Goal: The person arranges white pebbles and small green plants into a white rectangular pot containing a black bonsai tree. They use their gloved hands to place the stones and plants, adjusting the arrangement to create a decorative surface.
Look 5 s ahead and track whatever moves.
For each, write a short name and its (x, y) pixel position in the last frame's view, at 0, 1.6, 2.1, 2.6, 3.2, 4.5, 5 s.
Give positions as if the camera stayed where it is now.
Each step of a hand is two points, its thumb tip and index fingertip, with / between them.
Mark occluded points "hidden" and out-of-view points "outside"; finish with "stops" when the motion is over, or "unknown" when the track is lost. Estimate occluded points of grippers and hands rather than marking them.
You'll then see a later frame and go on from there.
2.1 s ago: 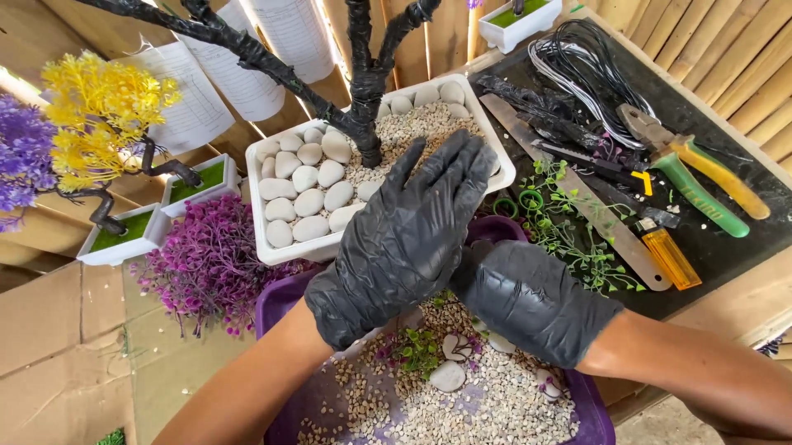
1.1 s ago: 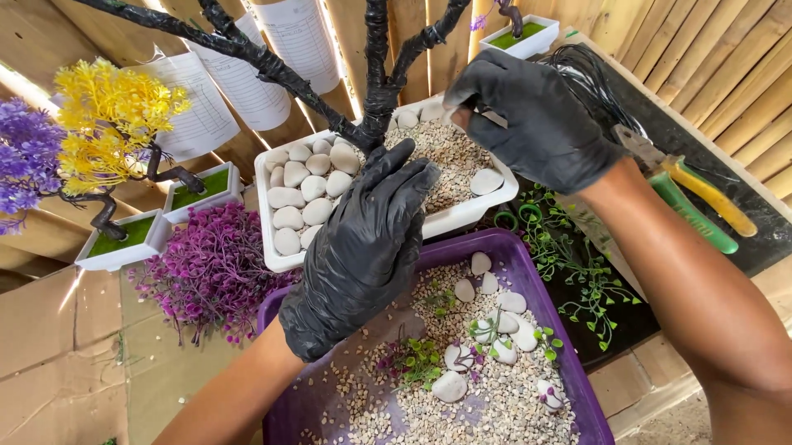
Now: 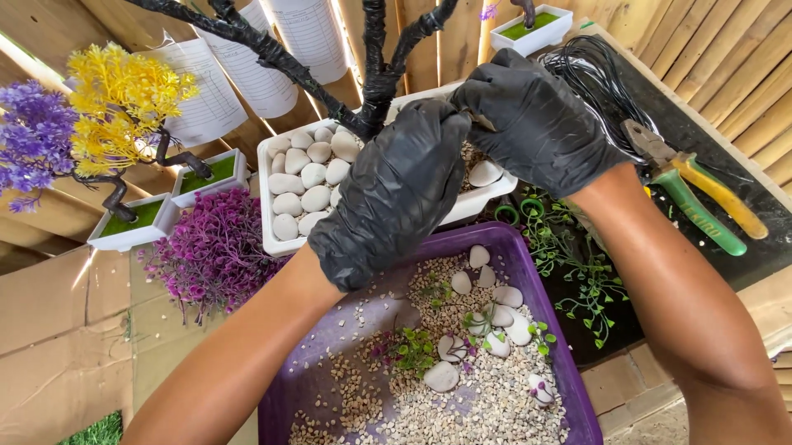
beige rounded pebble: hidden hidden hidden (500, 222) (472, 136) stops
left hand: (459, 150)/(469, 111) (497, 180)/(469, 108) (476, 216)/(464, 126) (466, 213)/(447, 130) (470, 226)/(455, 148) (497, 217)/(489, 117) (443, 240)/(438, 152)
right hand: (458, 116)/(456, 114) (536, 239)/(501, 213) (471, 252)/(475, 258) (500, 220)/(497, 232) (479, 125)/(481, 117) (555, 254)/(512, 230) (511, 285)/(504, 293)

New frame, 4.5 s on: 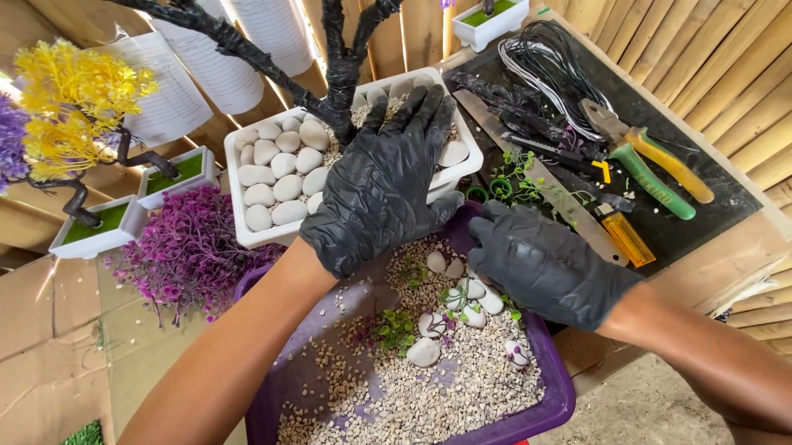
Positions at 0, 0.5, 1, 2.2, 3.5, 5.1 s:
white oval pebble: hidden (473, 256) (423, 135) (433, 139) (442, 136) hidden
left hand: (465, 197)/(450, 100) (412, 219)/(400, 132) (406, 211)/(395, 136) (433, 178)/(429, 142) (433, 170)/(433, 137) (476, 206)/(462, 113)
right hand: (520, 228)/(481, 211) (481, 259)/(475, 268) (428, 126)/(425, 114) (460, 137)/(451, 135) (485, 126)/(444, 131) (515, 326)/(497, 291)

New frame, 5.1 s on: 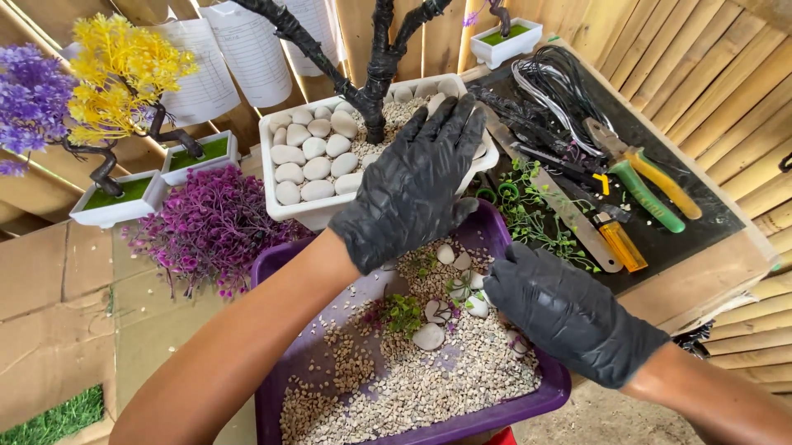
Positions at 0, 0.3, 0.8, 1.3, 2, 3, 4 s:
long flat white pebble: hidden hidden (477, 261) (434, 158) (422, 157) (426, 161) (429, 169)
left hand: (486, 200)/(480, 115) (432, 212)/(437, 143) (404, 200)/(400, 141) (391, 197)/(393, 152) (397, 201)/(397, 160) (400, 203)/(401, 160) (395, 202)/(395, 168)
right hand: (514, 315)/(500, 279) (505, 308)/(485, 282) (529, 253)/(500, 234) (448, 152)/(446, 138) (446, 154)/(436, 149) (434, 154)/(433, 150) (427, 162)/(405, 166)

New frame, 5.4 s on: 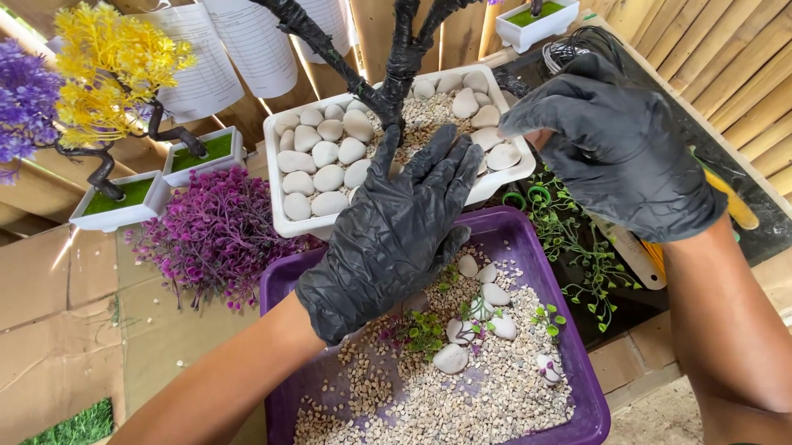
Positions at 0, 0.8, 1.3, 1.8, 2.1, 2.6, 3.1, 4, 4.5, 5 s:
small round white pebble: (468, 265) (467, 275) (495, 222) (431, 154) (426, 155) (430, 161) (429, 162) hidden hidden hidden
smooth off-white pebble: (495, 294) (495, 294) (495, 294) (495, 294) (495, 294) (495, 294) (495, 294) (495, 294) (491, 297) (494, 209)
left hand: (470, 225)/(479, 154) (465, 230)/(478, 156) (416, 207)/(401, 136) (403, 202)/(395, 158) (400, 205)/(397, 165) (381, 207)/(407, 171) (381, 207)/(409, 172) (438, 210)/(440, 144) (445, 215)/(463, 164) (440, 215)/(436, 148)
right hand: (542, 126)/(506, 128) (478, 252)/(467, 264) (499, 229)/(488, 211) (430, 154)/(431, 142) (431, 152)/(423, 146) (446, 140)/(410, 161) (441, 147)/(423, 175) (513, 152)/(494, 138) (520, 270)/(487, 276) (532, 286)/(502, 247)

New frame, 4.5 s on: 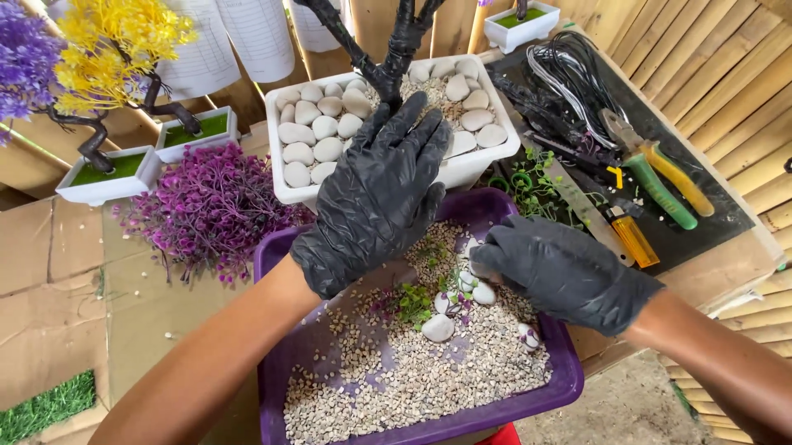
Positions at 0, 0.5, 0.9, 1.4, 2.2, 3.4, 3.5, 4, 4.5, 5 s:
smooth off-white pebble: (480, 268) (485, 182) (490, 108) (474, 111) (451, 117) hidden hidden hidden hidden (451, 118)
white egg-shaped pebble: (483, 293) (483, 293) (483, 293) (483, 293) (483, 293) (490, 290) (485, 295) (499, 287) (461, 83) (440, 100)
left hand: (441, 183)/(459, 133) (437, 181)/(435, 117) (436, 178)/(432, 121) (434, 179)/(436, 121) (435, 177)/(436, 120) (478, 187)/(477, 117) (483, 184)/(479, 114) (474, 185)/(474, 102) (445, 173)/(449, 91) (436, 152)/(418, 76)
right hand: (507, 242)/(477, 247) (517, 258)/(490, 223) (488, 116)/(488, 100) (464, 105)/(459, 101) (473, 104)/(445, 124) (554, 272)/(516, 234) (540, 260)/(497, 253) (592, 305)/(519, 245) (470, 72)/(464, 63) (438, 96)/(433, 68)

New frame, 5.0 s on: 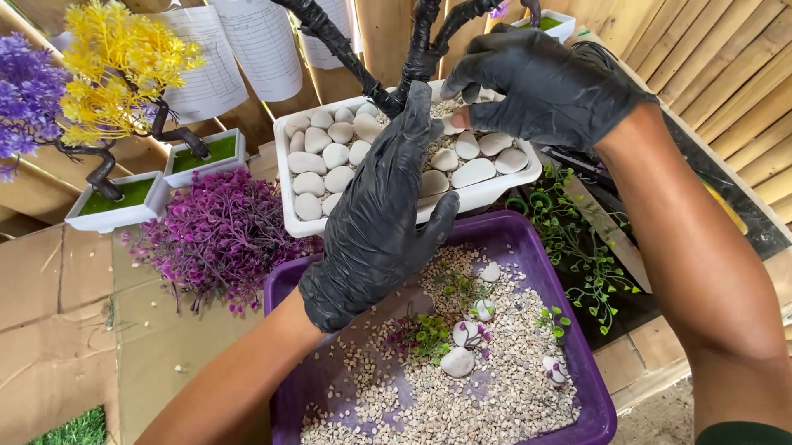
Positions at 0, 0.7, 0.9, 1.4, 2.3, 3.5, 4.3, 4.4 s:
white egg-shaped pebble: (452, 124) (444, 98) (445, 100) (441, 98) (450, 101) stops
small off-white pebble: (490, 272) (490, 272) (490, 272) (490, 272) (490, 272) (525, 129) (459, 123) (459, 124)
left hand: (450, 187)/(431, 111) (437, 182)/(413, 117) (435, 183)/(410, 114) (436, 182)/(420, 119) (458, 209)/(461, 149) (450, 206)/(467, 160) (447, 200)/(466, 159) (445, 200)/(467, 159)
right hand: (450, 120)/(444, 91) (443, 105)/(443, 82) (443, 98)/(452, 72) (452, 94)/(446, 100) (486, 124)/(486, 126) (527, 141)/(511, 116) (455, 114)/(461, 110) (454, 113)/(463, 115)

